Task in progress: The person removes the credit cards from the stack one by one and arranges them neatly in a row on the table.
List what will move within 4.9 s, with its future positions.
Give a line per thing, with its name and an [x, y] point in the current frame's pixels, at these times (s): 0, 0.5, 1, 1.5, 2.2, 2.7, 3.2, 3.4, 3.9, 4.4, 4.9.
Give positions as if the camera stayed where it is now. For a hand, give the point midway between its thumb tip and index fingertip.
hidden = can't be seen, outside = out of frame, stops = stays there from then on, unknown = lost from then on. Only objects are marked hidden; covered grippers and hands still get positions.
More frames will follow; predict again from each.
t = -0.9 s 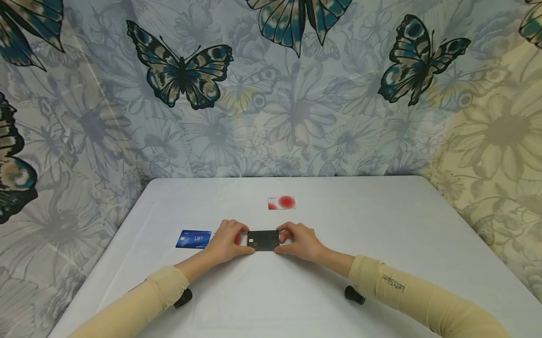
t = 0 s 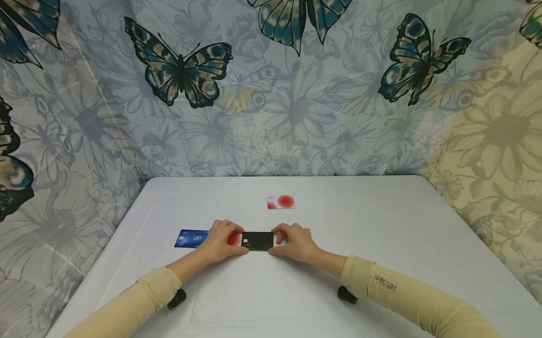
left hand: [253, 242] [253, 243] [253, 242] [253, 243] [256, 242] [265, 245] [274, 247] [279, 247] [286, 236] [285, 223] [282, 213]
right hand: [278, 243] [278, 243] [278, 243] [279, 243] [283, 246] [287, 249] [293, 249] [296, 249] [301, 237] [302, 224] [304, 212]

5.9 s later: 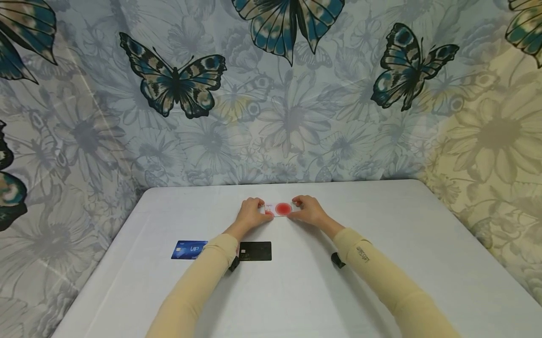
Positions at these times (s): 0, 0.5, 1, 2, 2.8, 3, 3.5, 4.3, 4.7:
white card with red circles: [279, 209] [278, 209] [278, 210] [280, 206] [280, 208] [280, 209] [280, 216] [283, 227] [285, 231]
left hand: [275, 212] [275, 212] [276, 211] [277, 207] [276, 209] [276, 210] [277, 216] [279, 228] [280, 232]
right hand: [298, 209] [295, 209] [296, 210] [298, 206] [299, 208] [299, 210] [300, 216] [304, 228] [305, 233]

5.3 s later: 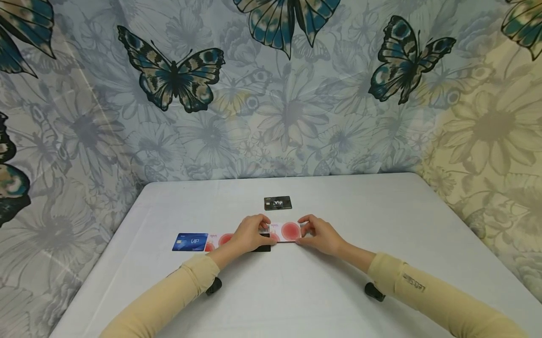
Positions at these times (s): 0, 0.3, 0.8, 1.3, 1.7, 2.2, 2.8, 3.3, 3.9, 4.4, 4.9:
white card with red circles: [285, 232] [286, 234] [287, 239] stops
left hand: [281, 233] [281, 236] [282, 241] [282, 244] [282, 244] [281, 244] [281, 244] [282, 238] [282, 225] [281, 214] [278, 209]
right hand: [306, 232] [306, 235] [308, 240] [307, 242] [308, 243] [308, 243] [308, 243] [306, 238] [303, 228] [301, 216] [300, 209]

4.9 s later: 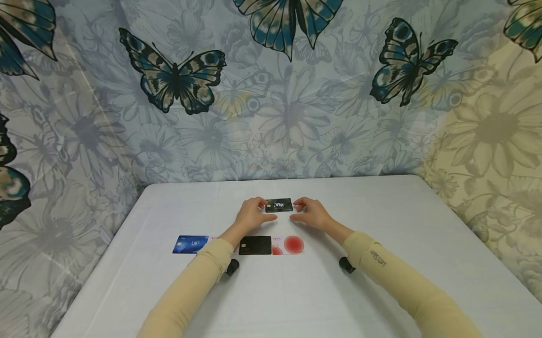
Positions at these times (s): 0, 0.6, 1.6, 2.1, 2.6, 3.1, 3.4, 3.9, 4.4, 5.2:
black VIP card: [279, 205] [279, 205] [278, 204] [279, 202] [278, 202] [278, 203] [278, 202] [279, 202] [281, 208] [287, 219]

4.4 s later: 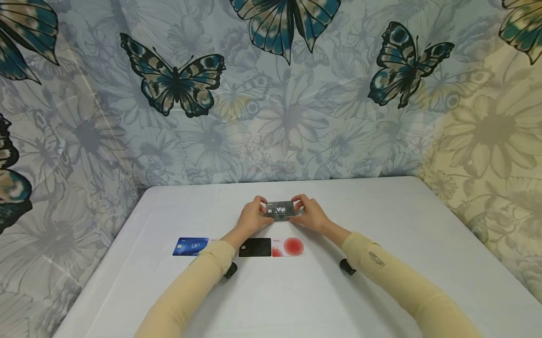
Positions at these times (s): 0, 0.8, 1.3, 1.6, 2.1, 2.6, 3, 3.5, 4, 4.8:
black VIP card: [280, 209] [286, 220] [290, 226] [294, 233] [300, 240] [303, 246] [309, 249] [318, 250] [322, 246] [320, 244]
left hand: [277, 212] [281, 222] [286, 229] [289, 234] [295, 243] [297, 248] [302, 253] [311, 254] [316, 250] [315, 248]
right hand: [299, 210] [306, 221] [311, 229] [316, 235] [322, 242] [324, 247] [330, 250] [338, 252] [343, 249] [342, 246]

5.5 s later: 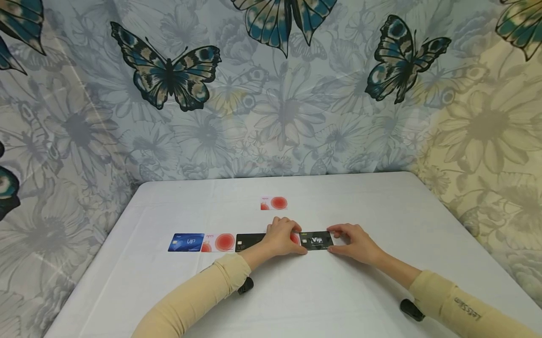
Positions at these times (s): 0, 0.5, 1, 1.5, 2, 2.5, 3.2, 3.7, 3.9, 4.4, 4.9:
left hand: [312, 242] [309, 235] [297, 232] [287, 227] [280, 216] [273, 206] stops
right hand: [336, 241] [322, 232] [305, 229] [297, 224] [294, 214] [293, 205] stops

